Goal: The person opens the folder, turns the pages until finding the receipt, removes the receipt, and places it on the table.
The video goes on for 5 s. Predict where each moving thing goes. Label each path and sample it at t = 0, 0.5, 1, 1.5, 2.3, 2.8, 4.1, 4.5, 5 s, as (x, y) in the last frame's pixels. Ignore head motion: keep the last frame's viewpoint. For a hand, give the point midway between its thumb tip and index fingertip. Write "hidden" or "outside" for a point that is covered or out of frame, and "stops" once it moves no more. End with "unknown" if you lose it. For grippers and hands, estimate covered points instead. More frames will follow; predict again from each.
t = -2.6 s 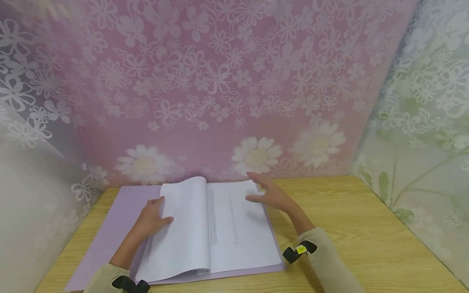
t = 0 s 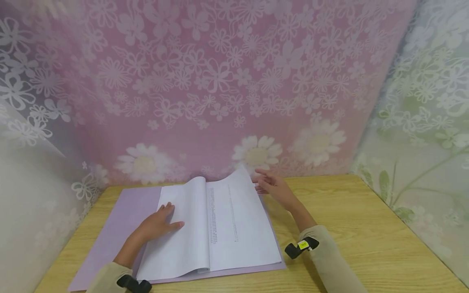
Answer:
white printed page: (237, 221) (236, 221) (229, 221) (225, 219) (211, 219) (202, 219) (181, 224) (178, 226) (178, 228)
right hand: (261, 176) (251, 190) (240, 203) (234, 208) (226, 217) (222, 216) (213, 232) (210, 235) (209, 235)

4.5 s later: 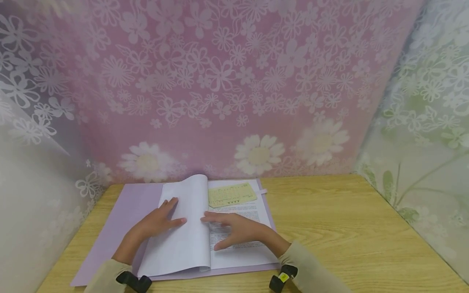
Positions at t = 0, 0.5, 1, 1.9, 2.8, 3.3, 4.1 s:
yellow paper receipt: (232, 195) (232, 195) (232, 195) (232, 195) (225, 198) (226, 196) (250, 188)
right hand: (213, 233) (211, 233) (224, 205) (253, 184) (255, 194) (256, 188) (278, 179)

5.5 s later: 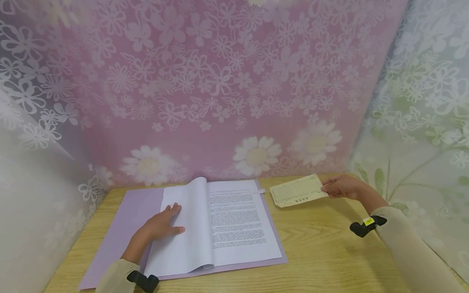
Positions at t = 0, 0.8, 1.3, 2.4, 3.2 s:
yellow paper receipt: (298, 191) (300, 200) stops
right hand: (326, 185) (326, 198) stops

